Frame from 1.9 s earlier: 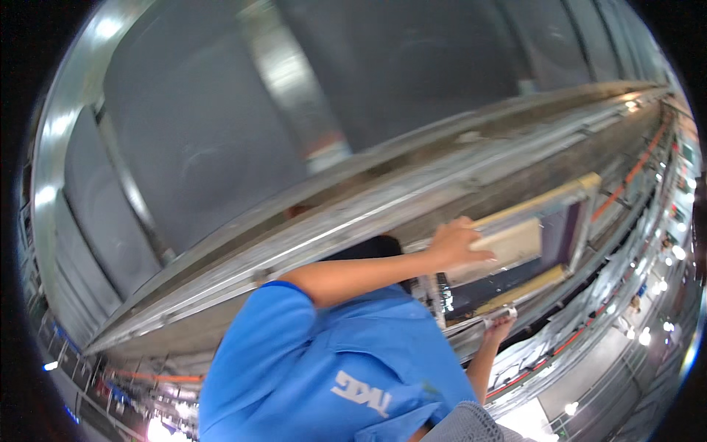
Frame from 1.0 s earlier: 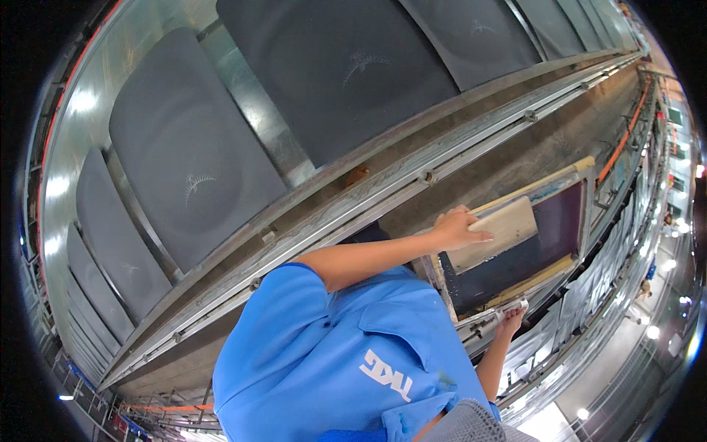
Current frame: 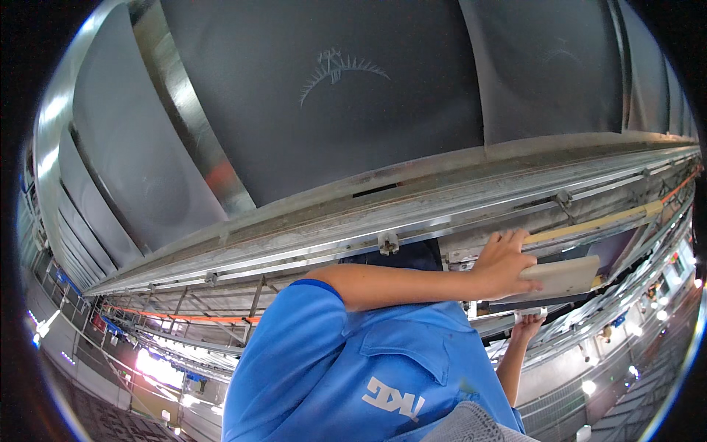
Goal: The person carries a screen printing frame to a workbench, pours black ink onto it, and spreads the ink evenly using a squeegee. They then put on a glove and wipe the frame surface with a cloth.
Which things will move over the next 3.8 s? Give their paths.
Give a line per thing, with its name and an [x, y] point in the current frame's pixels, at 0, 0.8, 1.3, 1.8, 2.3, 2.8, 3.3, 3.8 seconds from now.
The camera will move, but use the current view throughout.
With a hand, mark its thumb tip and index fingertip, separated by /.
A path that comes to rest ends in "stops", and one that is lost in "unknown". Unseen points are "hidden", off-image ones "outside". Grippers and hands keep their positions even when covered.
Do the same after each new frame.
screen printing frame with purple mesh: [563, 263] [573, 260] [581, 246] [577, 232] [576, 251] [592, 242] [599, 245] [619, 250]
wooden-handled squeegee: [549, 280] [557, 267] [560, 259] [565, 245] [578, 262] [592, 238] [605, 229] [618, 226]
left hand: [539, 290]/[527, 270] [544, 279]/[534, 261] [543, 272]/[533, 256] [555, 259]/[541, 242] [576, 270]/[566, 250] [595, 244]/[582, 227] [608, 231]/[595, 221] [622, 226]/[613, 220]
right hand: [546, 317]/[536, 315] [555, 318]/[549, 318] [556, 312]/[551, 311] [567, 296]/[555, 298] [551, 296]/[543, 289] [573, 279]/[567, 276] [576, 285]/[572, 285] [594, 289]/[590, 288]

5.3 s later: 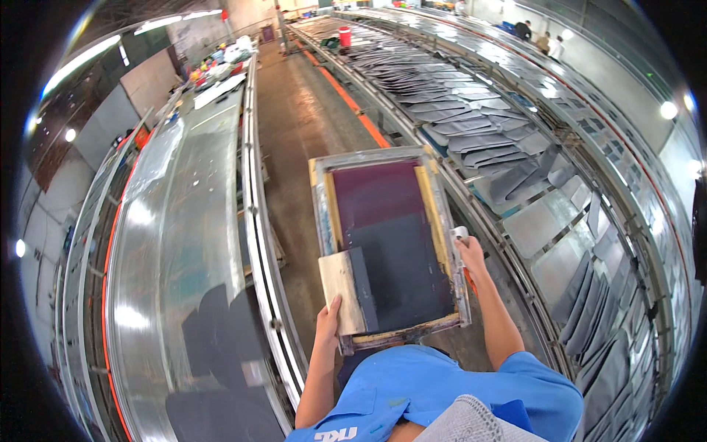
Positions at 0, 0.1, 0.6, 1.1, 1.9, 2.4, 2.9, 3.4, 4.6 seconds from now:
screen printing frame with purple mesh: [387, 243] [376, 226] [327, 143] [321, 94] [288, 67] [286, 54] [275, 52] [272, 42] [269, 29]
wooden-handled squeegee: [347, 292] [338, 274] [293, 178] [287, 118] [267, 84] [266, 66] [260, 64] [257, 52] [257, 37]
left hand: [337, 298]/[343, 301] [330, 279]/[337, 283] [284, 181]/[292, 188] [281, 119]/[285, 126] [262, 84]/[265, 89] [262, 65]/[265, 70] [256, 63]/[260, 68] [255, 51]/[256, 55] [255, 36]/[257, 39]
right hand: [456, 241]/[460, 244] [442, 219]/[446, 222] [381, 141]/[388, 145] [360, 94]/[366, 98] [318, 63]/[321, 65] [311, 52]/[314, 54] [296, 44]/[299, 46] [291, 37]/[293, 38] [284, 25]/[284, 26]

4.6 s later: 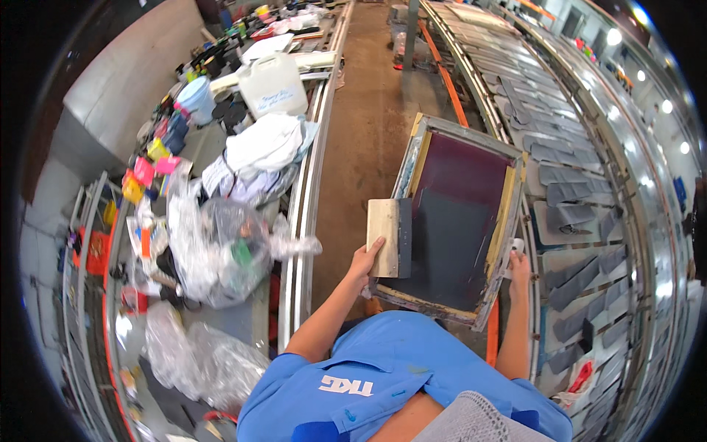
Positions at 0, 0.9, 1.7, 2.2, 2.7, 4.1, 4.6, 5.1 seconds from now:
screen printing frame with purple mesh: [451, 219] [422, 75] [406, 20] [391, 9] outside outside outside outside
wooden-handled squeegee: [389, 238] [386, 91] [378, 29] [373, 17] [370, 2] outside outside outside
left hand: [381, 238]/[383, 245] [382, 88]/[383, 99] [376, 26]/[378, 35] [372, 14]/[372, 21] outside/[368, 6] outside outside outside
right hand: [512, 252]/[510, 253] [468, 85]/[469, 89] [441, 25]/[441, 29] [421, 10]/[421, 13] [415, 2]/[416, 5] outside outside outside

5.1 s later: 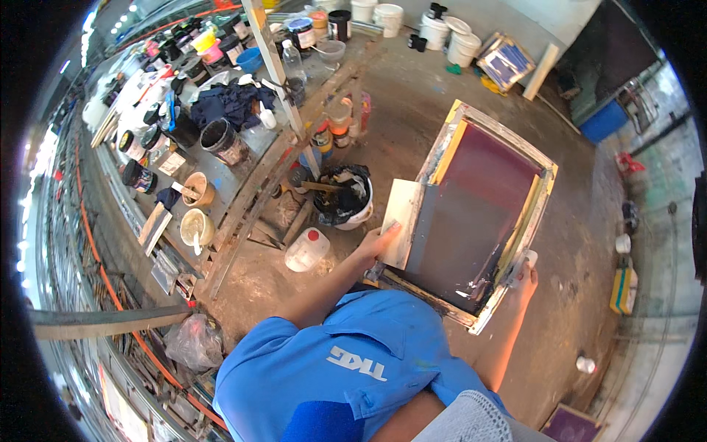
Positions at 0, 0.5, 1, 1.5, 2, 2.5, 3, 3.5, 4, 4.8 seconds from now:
screen printing frame with purple mesh: [470, 217] [453, 145] [391, 157] [393, 152] [383, 169] [393, 163] [390, 163] [390, 160] [387, 166] [390, 167]
wooden-handled squeegee: [405, 224] [415, 182] [399, 210] [412, 200] [406, 215] [409, 188] [390, 184] [381, 133] [434, 154] [421, 158]
left hand: [395, 225]/[400, 233] [412, 186]/[414, 193] [402, 216]/[403, 216] [419, 205]/[422, 205] [411, 216]/[408, 216] [421, 187]/[408, 198] [404, 181]/[394, 189] [393, 143]/[380, 137] [440, 168]/[431, 155] [427, 174]/[417, 160]
right hand: [527, 261]/[524, 264] [507, 133]/[505, 138] [414, 108]/[414, 111] [404, 101]/[406, 103] [385, 114]/[392, 119] [392, 111]/[395, 115] stops

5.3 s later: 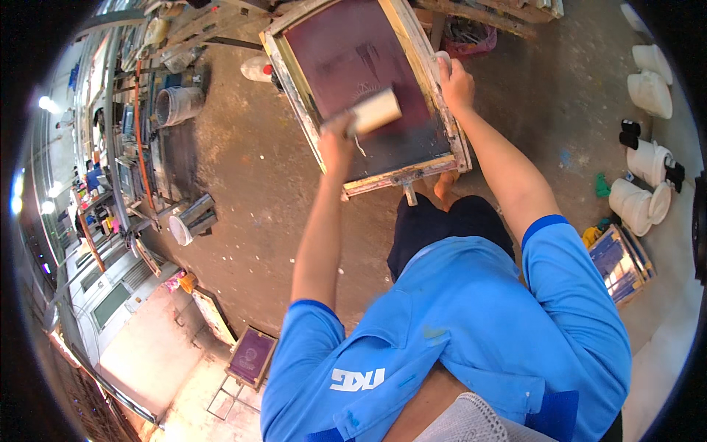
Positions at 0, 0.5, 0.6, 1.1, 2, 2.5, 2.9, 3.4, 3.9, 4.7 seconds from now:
wooden-handled squeegee: [362, 116] [395, 172] [397, 180] [358, 164] [373, 173] [479, 95] [531, 78] [508, 62] [354, 71] [254, 175]
black ink cup with spatula: outside outside outside outside outside outside outside outside [328, 227] [303, 322]
left hand: [349, 132]/[351, 113] [385, 191]/[390, 171] [388, 198]/[394, 178] [371, 190]/[361, 177] [352, 190]/[351, 178] [328, 12]/[309, 4] outside/[254, 2] [280, 15]/[259, 21] [370, 187]/[336, 169] [363, 243]/[339, 222]
right hand: [439, 59]/[447, 67] [437, 57]/[445, 63] [436, 57]/[444, 62] [435, 56]/[442, 60] [392, 170]/[384, 142] [496, 110]/[499, 102] [544, 83]/[546, 74] [530, 80]/[520, 59] [379, 109]/[377, 89] [274, 177]/[247, 171]

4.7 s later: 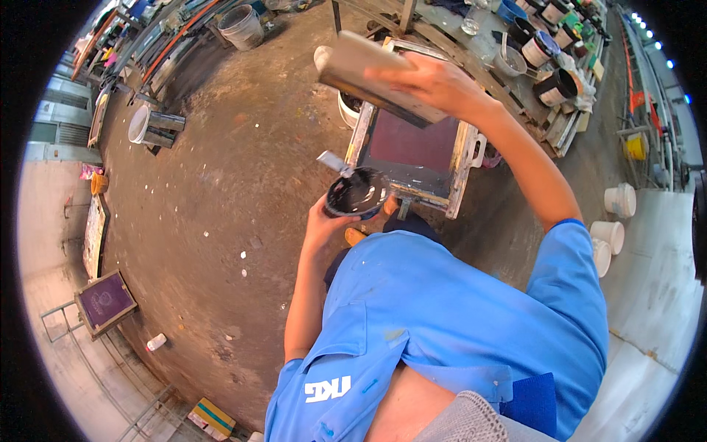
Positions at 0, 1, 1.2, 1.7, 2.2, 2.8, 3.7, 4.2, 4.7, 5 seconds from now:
wooden-handled squeegee: [381, 81] [407, 128] [399, 156] [420, 164] [413, 157] [394, 165] [472, 120] [501, 109] [491, 100] [495, 95]
black ink cup with spatula: [358, 194] [306, 191] [311, 186] [322, 180] [328, 185] [334, 192] [414, 147] [430, 106] [414, 86] [399, 87]
left hand: [357, 219]/[346, 189] [315, 221]/[298, 206] [320, 214]/[305, 198] [331, 207]/[312, 180] [335, 209]/[317, 187] [342, 215]/[321, 195] [421, 168]/[409, 131] [444, 127]/[420, 87] [425, 111]/[393, 71] [412, 113]/[379, 68]
right hand: [395, 94]/[379, 74] [407, 133]/[397, 123] [401, 165]/[389, 155] [426, 167]/[413, 162] [413, 158]/[412, 145] [392, 160]/[390, 150] [483, 148]/[501, 127] [499, 138]/[526, 121] [487, 121]/[499, 105] [497, 121]/[505, 104]

